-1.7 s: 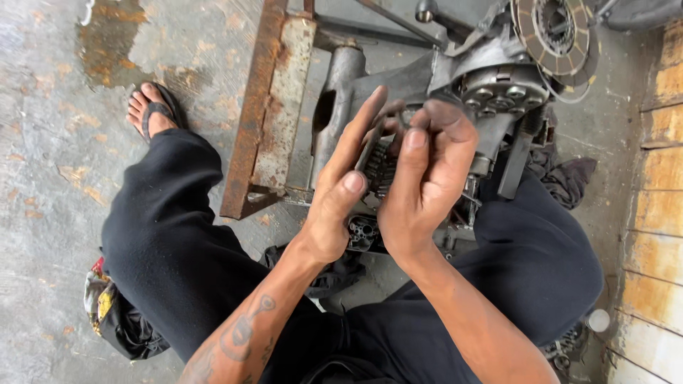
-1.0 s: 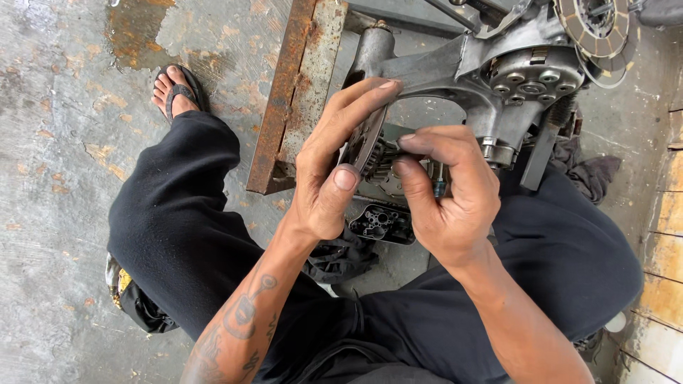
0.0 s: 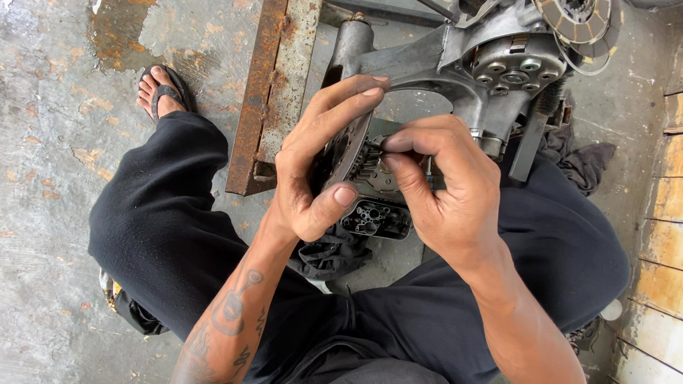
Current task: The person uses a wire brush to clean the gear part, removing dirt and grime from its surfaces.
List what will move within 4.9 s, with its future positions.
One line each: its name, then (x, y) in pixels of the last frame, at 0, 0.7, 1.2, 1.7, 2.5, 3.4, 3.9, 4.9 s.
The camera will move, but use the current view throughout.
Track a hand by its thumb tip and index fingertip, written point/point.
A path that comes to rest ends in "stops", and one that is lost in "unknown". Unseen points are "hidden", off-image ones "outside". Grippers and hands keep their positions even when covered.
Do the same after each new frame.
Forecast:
metal disc with gear hub: (347, 153) (345, 159) (345, 156) (397, 156) (327, 148) (340, 148) (354, 149) (324, 158)
small dark metal piece: (379, 149) (385, 146) (396, 139) (438, 107) (363, 148) (373, 148) (407, 127) (355, 147)
left hand: (348, 194)/(376, 102) (341, 201)/(376, 109) (336, 201)/(373, 104) (365, 204)/(410, 103) (328, 206)/(336, 84) (338, 209)/(352, 87) (349, 206)/(375, 95) (326, 201)/(354, 92)
right hand: (394, 153)/(395, 150) (402, 146)/(401, 147) (413, 142)/(409, 139) (450, 126)/(448, 123) (383, 155)/(379, 154) (389, 149)/(388, 150) (413, 135)/(412, 128) (376, 149)/(371, 152)

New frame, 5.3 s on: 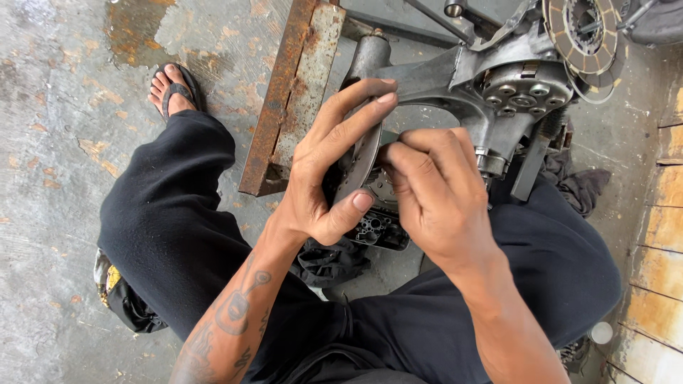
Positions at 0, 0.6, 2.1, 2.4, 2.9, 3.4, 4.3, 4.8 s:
metal disc with gear hub: (360, 162) (361, 158) (351, 136) (407, 155) (390, 124) (341, 150) (364, 143) (357, 146)
small dark metal piece: (380, 152) (382, 152) (406, 109) (409, 110) (416, 113) (370, 156) (382, 161) hidden
left hand: (364, 202)/(388, 104) (362, 196)/(391, 103) (324, 173)/(352, 74) (412, 218)/(442, 109) (372, 159)/(394, 70) (325, 200)/(360, 93) (353, 194)/(380, 88) (351, 195)/(377, 93)
right hand: (399, 160)/(391, 155) (399, 152)/(393, 154) (415, 123)/(412, 118) (390, 148)/(398, 113) (437, 127)/(428, 119) (385, 163)/(387, 157) (398, 169)/(393, 160) (394, 166)/(392, 160)

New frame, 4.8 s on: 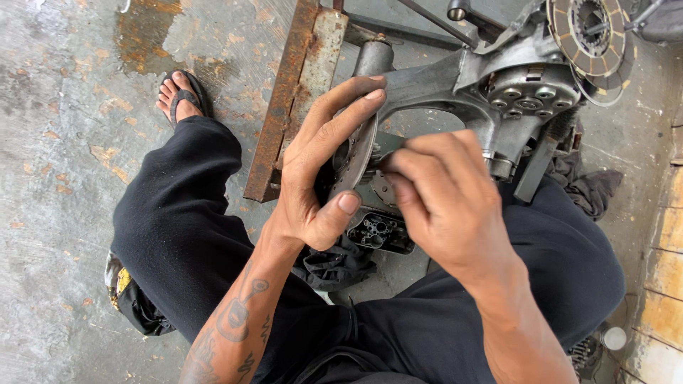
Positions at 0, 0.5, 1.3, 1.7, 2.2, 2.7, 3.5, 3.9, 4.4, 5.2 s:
metal disc with gear hub: (356, 157) (362, 167) (370, 171) (357, 133) (352, 125) (369, 145) (316, 147) (310, 154) (287, 158) (471, 187)
small dark metal piece: hidden hidden hidden (405, 144) (388, 152) (387, 150) hidden hidden hidden hidden
left hand: (350, 206)/(377, 102) (350, 215)/(387, 117) (360, 219)/(397, 124) (335, 163)/(361, 67) (327, 149)/(357, 62) (358, 182)/(388, 98) (282, 144)/(314, 99) (279, 141)/(314, 116) (245, 142)/(276, 119) (474, 178)/(477, 144)
right hand: (395, 174)/(394, 168) (396, 167)/(395, 162) (399, 163)/(400, 163) (411, 153)/(406, 156) (401, 156)/(399, 157) (403, 152)/(403, 151) (441, 166)/(428, 154) (372, 195)/(368, 199) (376, 181)/(379, 180) (517, 182)/(554, 180)

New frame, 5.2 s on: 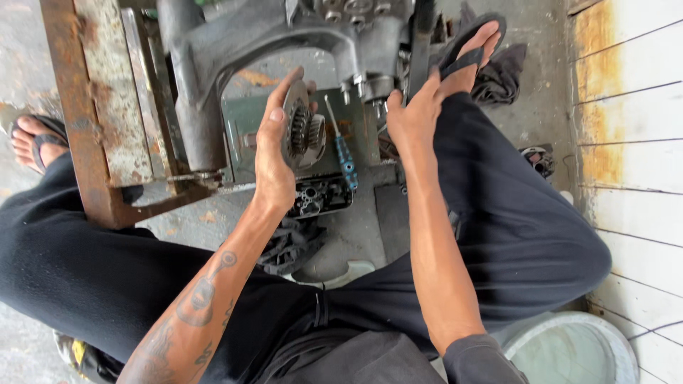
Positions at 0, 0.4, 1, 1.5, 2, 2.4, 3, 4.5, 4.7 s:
metal disc with gear hub: (302, 128) (276, 120) (22, 158) (17, 147) outside outside (100, 151) (93, 85) (73, 72)
wire brush with dark handle: (420, 53) (442, 57) (180, 209) (122, 174) (135, 194) (227, 163) (143, 73) (159, 113) (160, 117)
left hand: (278, 120)/(297, 77) (254, 134)/(272, 62) (4, 213)/(4, 82) (47, 200)/outside outside outside outside/(64, 80) (110, 100)/(31, 46) (92, 92)/(14, 42)
right hand: (399, 95)/(437, 76) (401, 142)/(423, 99) (196, 209)/(205, 268) (141, 169)/(183, 269) (157, 220)/(178, 253) (242, 181)/(249, 204) (160, 175)/(207, 144) (164, 135)/(163, 103) (167, 140)/(174, 88)

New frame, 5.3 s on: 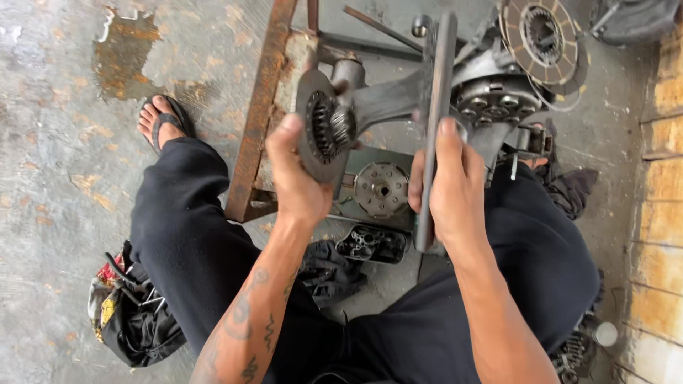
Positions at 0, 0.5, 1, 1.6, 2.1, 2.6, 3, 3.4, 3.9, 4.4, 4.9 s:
metal disc with gear hub: (324, 126) (308, 147) (281, 131) (317, 131) (300, 134) (322, 130) (338, 126) (329, 125) (319, 134) (344, 147) (310, 139)
wire brush with dark handle: (437, 130) (352, 150) (401, 127) (356, 149) (381, 165) (359, 196) (370, 184) (361, 182) (395, 159) (390, 133) (363, 150)
left hand: (290, 122)/(333, 87) (265, 110)/(303, 89) (221, 107)/(272, 69) (293, 123)/(306, 77) (257, 128)/(320, 96) (302, 143)/(306, 92) (322, 143)/(323, 89) (311, 144)/(309, 85) (261, 141)/(335, 95) (296, 140)/(349, 99) (278, 122)/(311, 87)
right hand: (448, 127)/(405, 120) (353, 186)/(392, 186) (402, 160)/(405, 180) (372, 193)/(374, 144) (408, 208)/(403, 161) (355, 190)/(360, 142) (378, 173)/(368, 134) (366, 177)/(364, 133) (368, 165)/(369, 156) (358, 175)/(369, 136) (381, 171)/(403, 113)

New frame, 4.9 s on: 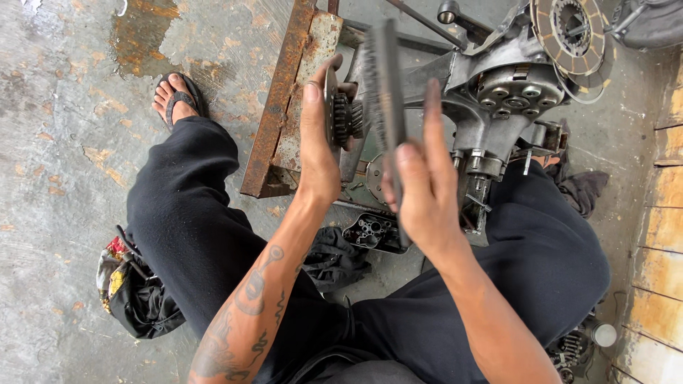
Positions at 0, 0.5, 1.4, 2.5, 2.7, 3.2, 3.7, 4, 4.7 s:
metal disc with gear hub: (338, 115) (320, 111) (360, 129) (351, 114) (377, 111) (372, 131) (337, 122) (340, 128) (368, 130)
wire brush with dark handle: (392, 128) (348, 154) (408, 134) (370, 153) (396, 123) (411, 129) (359, 154) (359, 158) (407, 133)
left hand: (311, 94)/(341, 64) (304, 88)/(314, 54) (331, 113)/(365, 62) (345, 88)/(316, 34) (383, 127)/(359, 67) (329, 137)/(348, 54) (324, 96)/(305, 48) (325, 89)/(300, 47) (345, 126)/(361, 52)
right hand: (408, 150)/(435, 93) (352, 183)/(363, 129) (388, 142)/(390, 145) (372, 163)/(381, 109) (399, 122)/(408, 67) (381, 154)/(389, 151) (357, 174)/(375, 116) (355, 170)/(372, 116) (381, 156)/(391, 157)

